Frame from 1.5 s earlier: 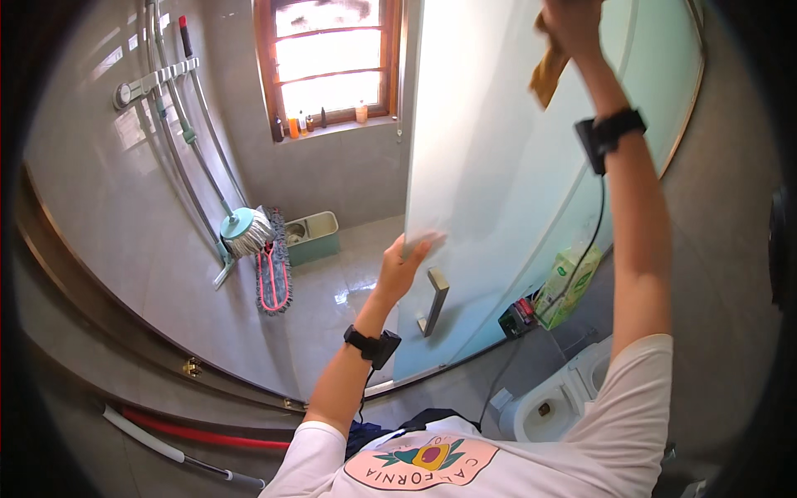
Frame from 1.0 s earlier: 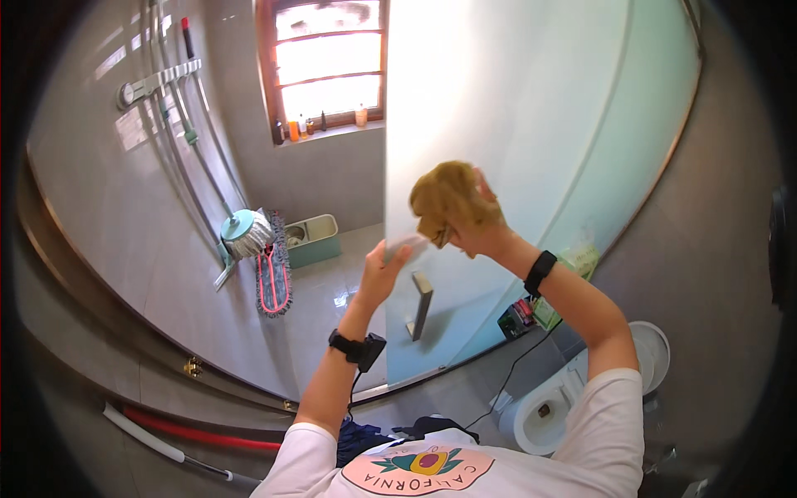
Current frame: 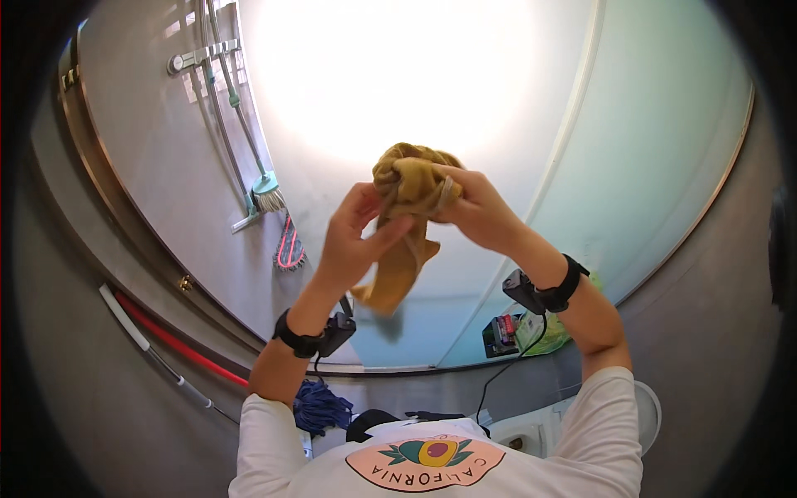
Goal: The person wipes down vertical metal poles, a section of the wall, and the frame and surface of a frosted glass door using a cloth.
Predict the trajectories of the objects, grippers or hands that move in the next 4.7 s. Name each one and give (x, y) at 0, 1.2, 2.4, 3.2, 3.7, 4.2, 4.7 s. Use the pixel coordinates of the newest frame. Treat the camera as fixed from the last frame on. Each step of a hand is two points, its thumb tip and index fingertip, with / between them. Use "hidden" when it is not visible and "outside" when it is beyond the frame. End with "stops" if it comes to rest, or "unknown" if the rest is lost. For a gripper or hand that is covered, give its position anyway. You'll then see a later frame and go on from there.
mustard yellow cloth: (407, 205) (417, 230) (381, 281) (370, 53) (390, 176) (386, 182) (384, 58)
left hand: (409, 224)/(398, 193) (336, 237)/(331, 222) (313, 280)/(299, 262) (379, 70)/(344, 21) (383, 215)/(369, 179) (381, 207)/(358, 176) (389, 79)/(355, 29)
right hand: (430, 192)/(404, 178) (496, 167)/(455, 189) (476, 233)/(484, 230) (383, 64)/(412, 21) (413, 211)/(427, 188) (405, 197)/(432, 173) (401, 67)/(442, 33)

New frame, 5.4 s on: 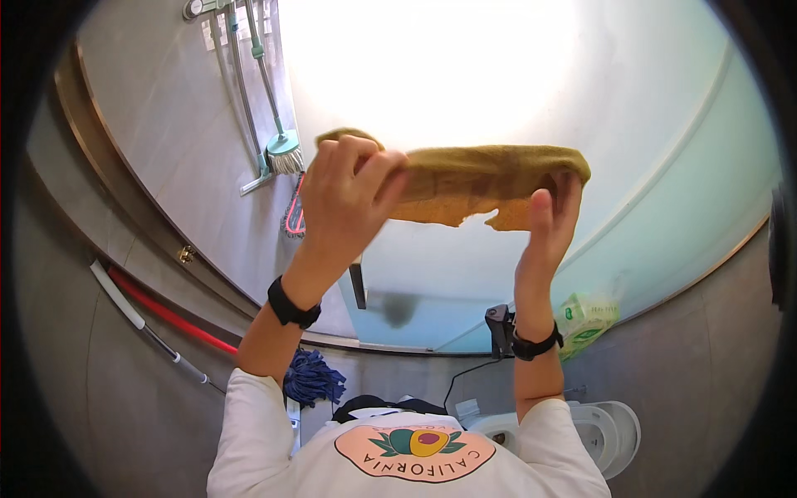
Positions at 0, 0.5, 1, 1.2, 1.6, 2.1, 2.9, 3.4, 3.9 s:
mustard yellow cloth: (461, 182) (430, 314) (382, 268) (370, 257) (426, 192) (491, 63) (452, 195) (514, 83) (450, 271)
frosted glass sliding door: (467, 131) (467, 131) (467, 131) (467, 131) (467, 131) (467, 131) (474, 136) (494, 173) (462, 151)
left hand: (399, 173)/(394, 164) (464, 279)/(467, 236) (413, 253)/(379, 225) (357, 218)/(342, 191) (323, 134)/(318, 126) (474, 48)/outside (420, 210)/(413, 178) (484, 111)/(470, 42) (435, 281)/(421, 262)
right hand: (530, 191)/(566, 166) (499, 283)/(474, 238) (462, 276)/(460, 275) (463, 259)/(455, 262) (510, 209)/(537, 211) (526, 37)/(586, 3) (477, 205)/(518, 184) (545, 80)/(598, 45) (460, 273)/(480, 257)

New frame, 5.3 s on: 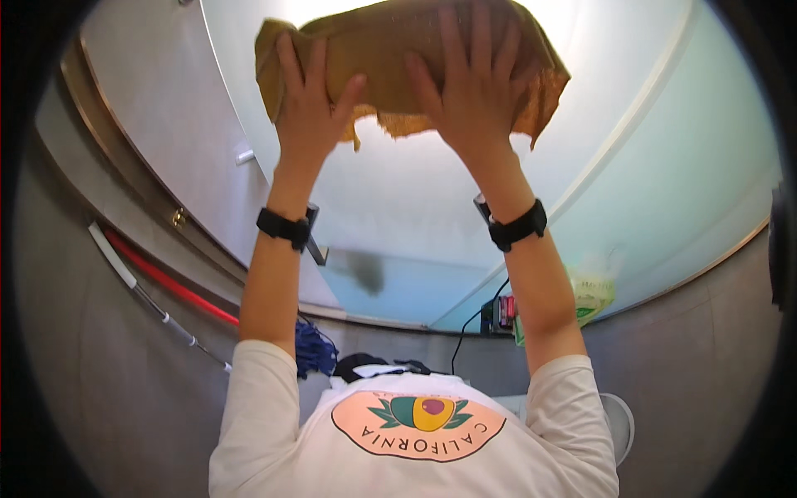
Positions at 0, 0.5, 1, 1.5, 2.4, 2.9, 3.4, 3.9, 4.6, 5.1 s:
mustard yellow cloth: (405, 62) (388, 83) (390, 194) (369, 178) (299, 130) (304, 101) outside outside outside (469, 152)
frosted glass sliding door: (417, 156) (408, 155) (403, 116) (401, 86) (359, 71) (369, 41) (435, 146) stops
left hand: (363, 79)/(322, 39) (357, 79)/(311, 38) (370, 201)/(347, 193) (349, 195)/(337, 174) (275, 150)/(258, 130) (273, 120)/(252, 84) outside unknown
right hand: (413, 67)/(450, 17) (407, 74)/(446, 22) (405, 203)/(430, 175) (396, 197)/(431, 171) (296, 144)/(320, 110) (324, 129)/(350, 87) outside unknown

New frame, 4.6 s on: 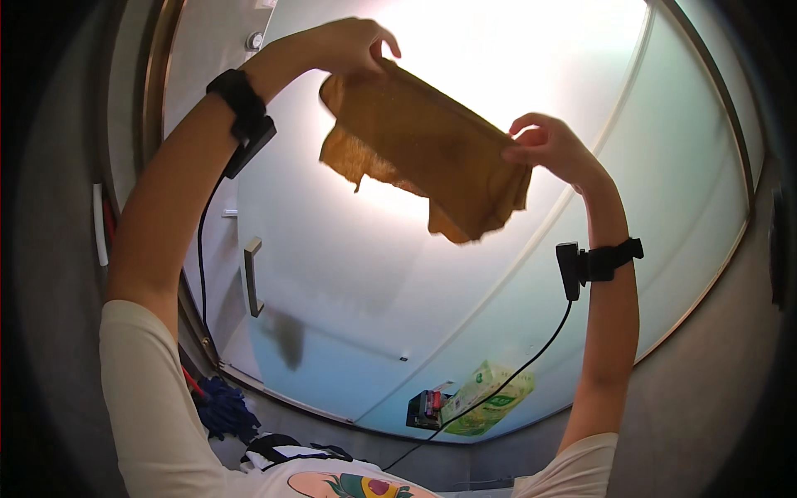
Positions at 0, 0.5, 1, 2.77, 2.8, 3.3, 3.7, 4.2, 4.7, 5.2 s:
mustard yellow cloth: (426, 149) (416, 243) (391, 235) (510, 106) (507, 106) (501, 118) (489, 133) (489, 162) (467, 183) (439, 223)
frosted glass sliding door: (411, 230) (411, 230) (411, 230) (415, 218) (413, 217) (379, 198) (360, 202) (346, 212) stops
left hand: (378, 79)/(392, 57) (366, 176)/(347, 179) (330, 199)/(321, 170) (496, 79)/(502, 41) (498, 79)/(503, 41) (497, 81)/(504, 42) (489, 95)/(497, 58) (486, 121)/(488, 98) (454, 182)/(464, 157) (420, 231)/(435, 201)
right hand: (505, 151)/(511, 139) (512, 234)/(518, 231) (498, 231)/(513, 221) (485, 86)/(516, 64) (487, 86)/(518, 63) (492, 88)/(523, 64) (490, 104)/(529, 84) (471, 128)/(508, 107) (441, 186)/(479, 163) (420, 229)/(452, 209)

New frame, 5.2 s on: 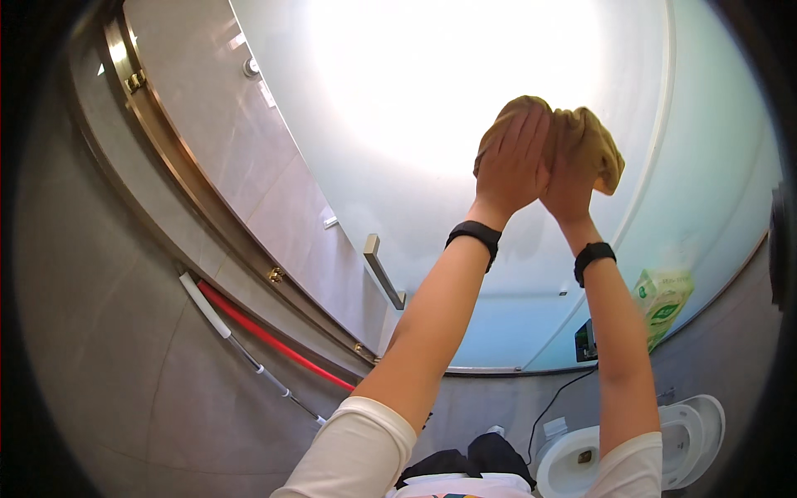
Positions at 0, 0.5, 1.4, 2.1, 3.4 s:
mustard yellow cloth: (557, 139) (549, 193) (534, 266) (440, 230) (386, 223)
frosted glass sliding door: (467, 181) (473, 168) (523, 166) (379, 188) (369, 196)
left hand: (541, 156)/(542, 117) (532, 208)/(536, 178) (528, 281)/(518, 265) (425, 235)/(400, 244) (406, 253)/(394, 249)
right hand: (540, 153)/(563, 118) (526, 207)/(539, 179) (528, 285)/(531, 265) (443, 251)/(424, 242) (371, 252)/(364, 247)

